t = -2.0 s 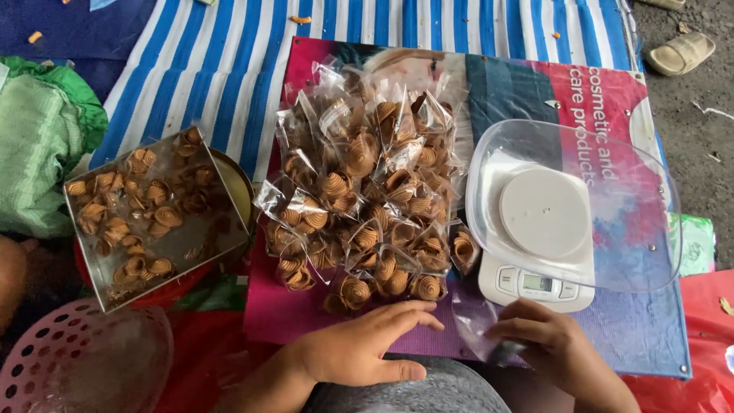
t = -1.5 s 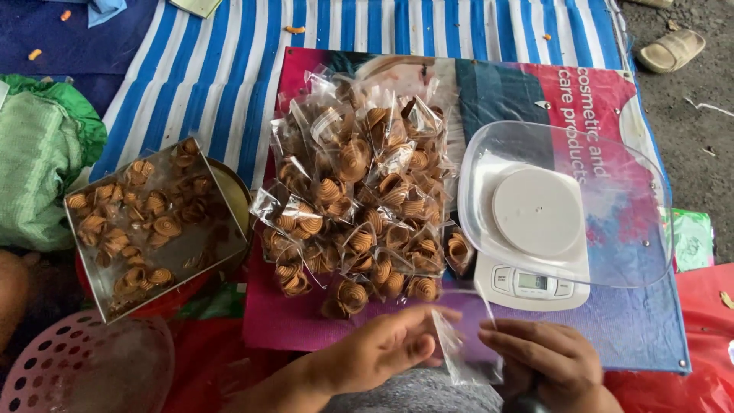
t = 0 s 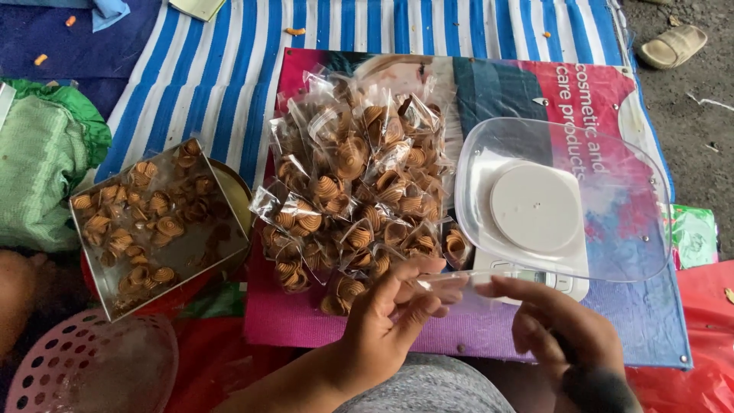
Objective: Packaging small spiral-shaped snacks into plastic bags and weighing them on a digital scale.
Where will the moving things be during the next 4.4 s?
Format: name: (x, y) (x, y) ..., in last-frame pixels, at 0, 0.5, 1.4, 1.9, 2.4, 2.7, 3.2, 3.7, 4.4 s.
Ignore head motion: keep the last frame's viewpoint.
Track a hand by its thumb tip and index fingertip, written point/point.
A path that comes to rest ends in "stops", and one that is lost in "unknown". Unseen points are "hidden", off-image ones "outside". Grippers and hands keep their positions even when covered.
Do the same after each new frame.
empty clear plastic bag: (461, 282) (464, 289) (485, 317) (488, 326) (475, 319) (480, 309) (481, 305) (486, 302) (468, 294)
black plastic spoon: (587, 381) (586, 331) (572, 383) (503, 395) (502, 402) (548, 396) (545, 394) (546, 390) (480, 326)
left hand: (435, 306)/(441, 269) (436, 314)/(454, 284) (428, 324)/(465, 293) (446, 331)/(456, 301) (433, 314)/(449, 310) (253, 252)/(264, 264) (209, 240)/(184, 236) (212, 227)/(193, 221) (191, 207)/(181, 201)
right hand: (520, 318)/(493, 289) (486, 337)/(472, 303) (466, 363)/(459, 321) (469, 363)/(440, 332) (471, 350)/(448, 327) (507, 341)/(480, 332) (501, 345)/(480, 328) (502, 337)/(484, 324) (488, 320)/(477, 293)

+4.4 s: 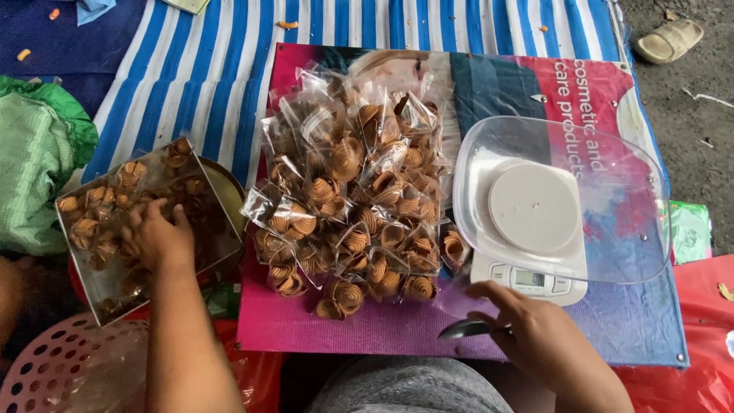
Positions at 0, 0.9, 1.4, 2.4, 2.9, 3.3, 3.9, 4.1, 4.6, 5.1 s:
empty clear plastic bag: (459, 296) (454, 312) stops
black plastic spoon: (470, 328) (484, 342) (485, 342) (486, 343) (482, 343) (482, 343) (482, 341) stops
clear bag of spiral snacks: hidden hidden hidden hidden hidden hidden hidden hidden (160, 204) (136, 216)
left hand: (176, 209)/(166, 202) (154, 203)/(140, 195) (142, 193)/(138, 188) (200, 182)/(187, 176) (186, 180)/(181, 174) (179, 178)/(172, 177) (172, 184)/(169, 192) (167, 184)/(163, 190) (139, 202)/(136, 206) (111, 215)/(113, 214)
right hand: (479, 322)/(468, 295) (483, 325)/(473, 295) (482, 326)/(471, 298) (483, 327)/(470, 297) (502, 333)/(469, 298) (493, 328)/(471, 299) (512, 337)/(469, 298) (510, 337)/(470, 297) (511, 341)/(468, 298) (495, 333)/(464, 299)

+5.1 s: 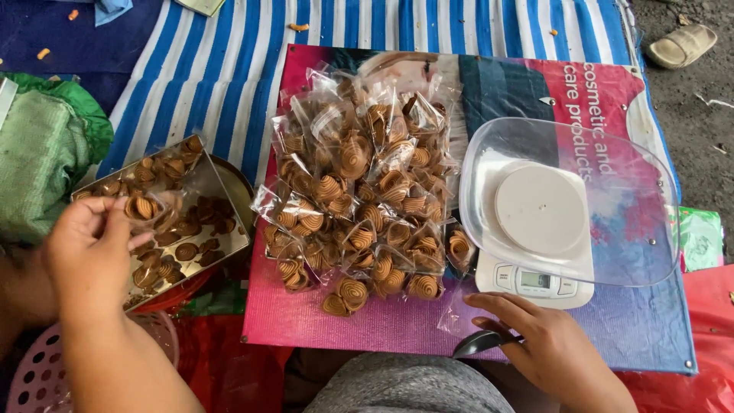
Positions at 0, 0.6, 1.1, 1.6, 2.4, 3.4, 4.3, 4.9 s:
black plastic spoon: (481, 341) (651, 307) (595, 280) (640, 257) (676, 239) (651, 219) (710, 218) (581, 213)
clear bag of spiral snacks: (149, 210) (467, 223) (553, 251) (568, 237) (545, 222) (518, 221) (556, 222) (525, 222)
loose brown spiral snack pieces: hidden hidden hidden hidden hidden (581, 225) (612, 236) (548, 238)
left hand: (125, 209)/(127, 208) (451, 202)/(448, 210) (543, 219)/(530, 225) (515, 218)/(529, 201) (537, 238)/(526, 190) (507, 220)/(506, 184) (509, 220)/(486, 172) (496, 233)/(475, 180)
right hand: (500, 334)/(469, 299) (561, 278)/(578, 217) (531, 277)/(550, 230) (586, 253)/(580, 219) (600, 230)/(586, 218) (602, 229)/(604, 211) (630, 225)/(621, 219) (564, 238)/(562, 223)

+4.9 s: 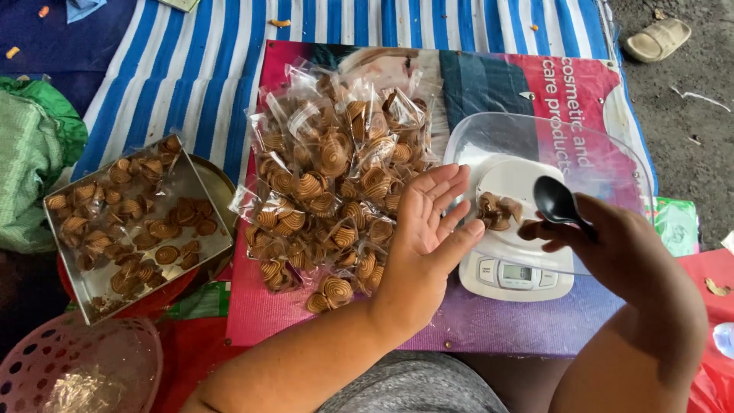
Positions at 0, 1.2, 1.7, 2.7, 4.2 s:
black plastic spoon: (561, 205) (655, 250) (622, 244) (624, 202) (464, 185)
clear bag of spiral snacks: (499, 211) (499, 211) (499, 211) (499, 211) (433, 218)
loose brown spiral snack pieces: (530, 231) (578, 246) (540, 251) (247, 192) hidden
left hand: (476, 227)/(455, 175) (501, 254)/(507, 236) (525, 265)/(536, 240) (248, 216)/(261, 199) (163, 222)/(155, 209)
right hand: (544, 230)/(543, 215) (612, 247)/(602, 250) (566, 248)/(559, 237) (587, 214)/(592, 201) (492, 191)/(498, 196)

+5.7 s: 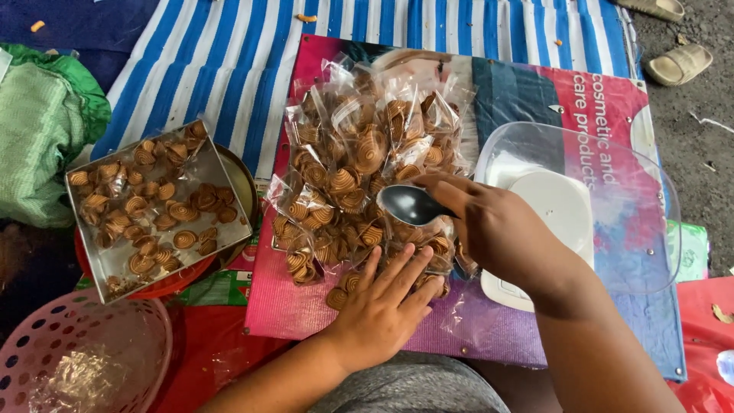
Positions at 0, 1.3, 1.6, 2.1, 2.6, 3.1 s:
black plastic spoon: (416, 205) (518, 339) (653, 380) (679, 342) (689, 339) (731, 351)
left hand: (430, 311)/(442, 279) (425, 322)/(437, 309) (426, 325)/(439, 312) (427, 322)/(437, 309) (429, 321)/(438, 310) (417, 341)/(429, 328)
right hand: (467, 211)/(417, 186) (542, 337)/(519, 311) (644, 360)/(630, 341) (683, 337)/(663, 329) (698, 332)/(666, 331) (721, 359)/(698, 340)

